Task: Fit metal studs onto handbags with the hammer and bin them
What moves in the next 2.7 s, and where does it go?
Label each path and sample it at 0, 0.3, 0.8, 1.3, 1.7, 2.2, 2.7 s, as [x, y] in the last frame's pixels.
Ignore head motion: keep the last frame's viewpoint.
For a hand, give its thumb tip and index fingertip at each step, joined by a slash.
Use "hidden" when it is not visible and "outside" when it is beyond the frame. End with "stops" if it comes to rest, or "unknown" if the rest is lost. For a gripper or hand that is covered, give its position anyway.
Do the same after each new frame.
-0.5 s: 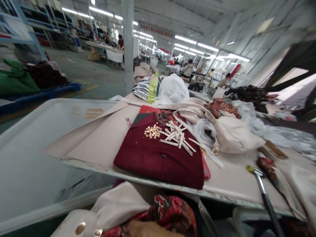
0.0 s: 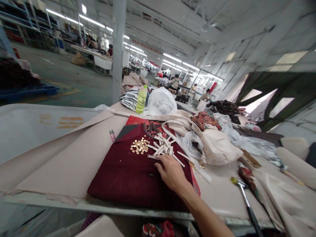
right hand: [157, 164]/[155, 159] [150, 159]/[150, 161] unknown

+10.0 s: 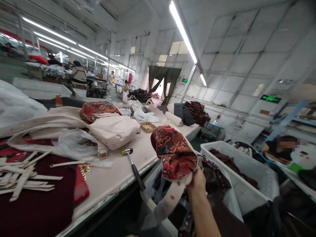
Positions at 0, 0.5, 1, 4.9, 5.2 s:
cream handbag with floral lining: [174, 158] outside hidden hidden hidden

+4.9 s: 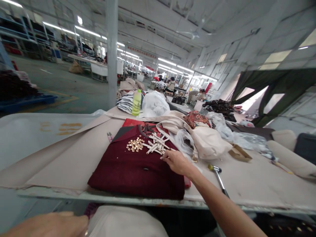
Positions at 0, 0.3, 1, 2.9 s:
right hand: [164, 158]/[163, 160] [150, 186]/[150, 192] outside [153, 171]/[152, 173]

